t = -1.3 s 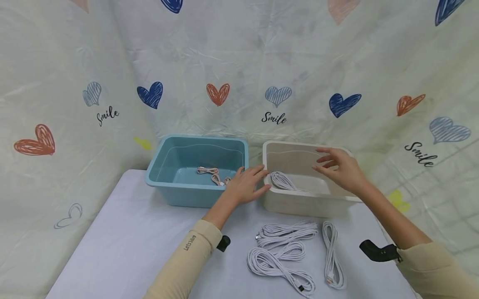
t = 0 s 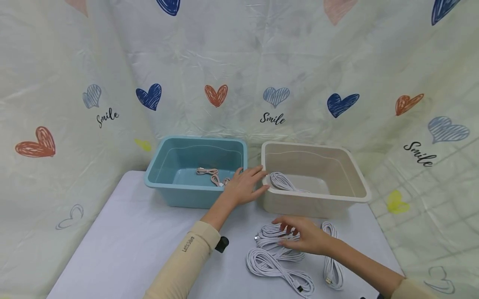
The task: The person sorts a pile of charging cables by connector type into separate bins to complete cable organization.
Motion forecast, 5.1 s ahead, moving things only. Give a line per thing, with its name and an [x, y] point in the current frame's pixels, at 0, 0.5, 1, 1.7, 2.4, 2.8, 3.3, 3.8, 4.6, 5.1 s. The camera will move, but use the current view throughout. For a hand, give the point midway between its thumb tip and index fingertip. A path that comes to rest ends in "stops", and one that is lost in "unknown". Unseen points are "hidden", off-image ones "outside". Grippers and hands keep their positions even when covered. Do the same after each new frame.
thick coiled white charging cable: [281, 271] [281, 271] [280, 271] [280, 269] [284, 255] [291, 249] [302, 240] [312, 220] [326, 183] [326, 166]
right hand: [282, 235] [274, 258] [272, 265] [271, 265] [277, 251] [285, 245] [296, 235] [306, 215] [321, 175] [323, 157]

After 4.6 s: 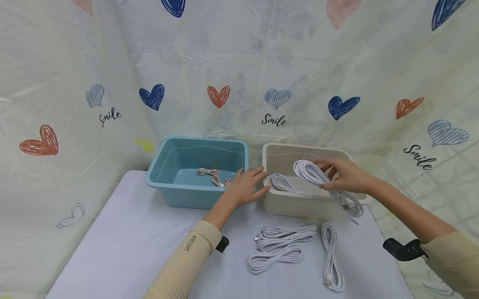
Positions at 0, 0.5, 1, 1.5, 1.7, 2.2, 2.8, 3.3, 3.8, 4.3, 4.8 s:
thick coiled white charging cable: [328, 184] [328, 167] [298, 183] stops
right hand: [322, 176] [324, 159] [327, 149] [326, 155] [323, 160] [314, 179] [296, 210] [285, 228] [282, 239] [284, 244] [285, 242]

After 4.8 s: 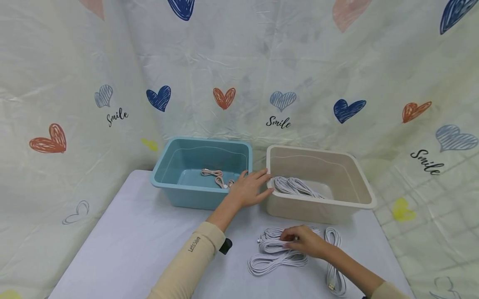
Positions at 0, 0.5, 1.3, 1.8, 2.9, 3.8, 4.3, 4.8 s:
coiled white charging cable: [287, 243] [291, 240] [296, 230] [302, 226] [324, 191] [330, 167] [299, 187] [299, 187]
right hand: [288, 245] [291, 241] [299, 230] [303, 225] [323, 189] [327, 158] [331, 152] [326, 169]

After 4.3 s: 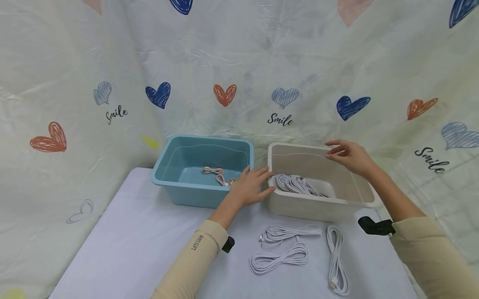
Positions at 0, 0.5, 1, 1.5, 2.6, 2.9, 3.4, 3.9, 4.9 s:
coiled white charging cable with loose end: [290, 233] [290, 233] [290, 233] [290, 233] [289, 235] [289, 235] [293, 233] [300, 230] [323, 207]
right hand: [333, 151] [329, 167] [314, 195] [300, 214] [287, 235] [287, 235] [291, 234] [299, 232] [326, 209]

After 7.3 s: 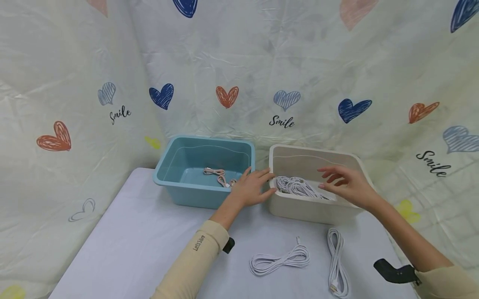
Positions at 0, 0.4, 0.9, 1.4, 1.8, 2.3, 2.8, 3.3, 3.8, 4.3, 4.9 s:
figure-eight coiled white charging cable: [281, 260] [281, 260] [281, 260] [281, 260] [281, 260] [280, 260] [283, 251] [290, 246] [298, 241] [309, 230] [323, 212]
right hand: [327, 179] [313, 200] [295, 224] [282, 246] [278, 259] [279, 262] [283, 254] [289, 249] [296, 243] [307, 231] [323, 211]

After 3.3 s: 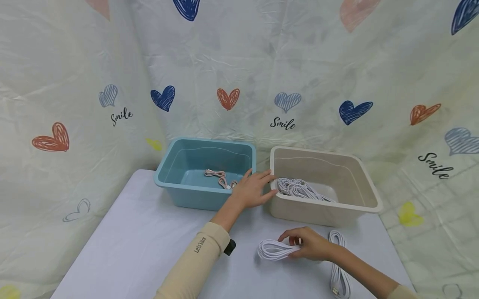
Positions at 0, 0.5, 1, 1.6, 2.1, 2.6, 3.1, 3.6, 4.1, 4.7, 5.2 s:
figure-eight coiled white charging cable: [291, 248] [299, 244] [311, 233] [324, 214] [339, 188] [352, 169] [350, 157] [315, 191] stops
right hand: [290, 251] [298, 245] [309, 234] [325, 213] [340, 186] [351, 165] [352, 152] [354, 151] [350, 165] [349, 187] [342, 214]

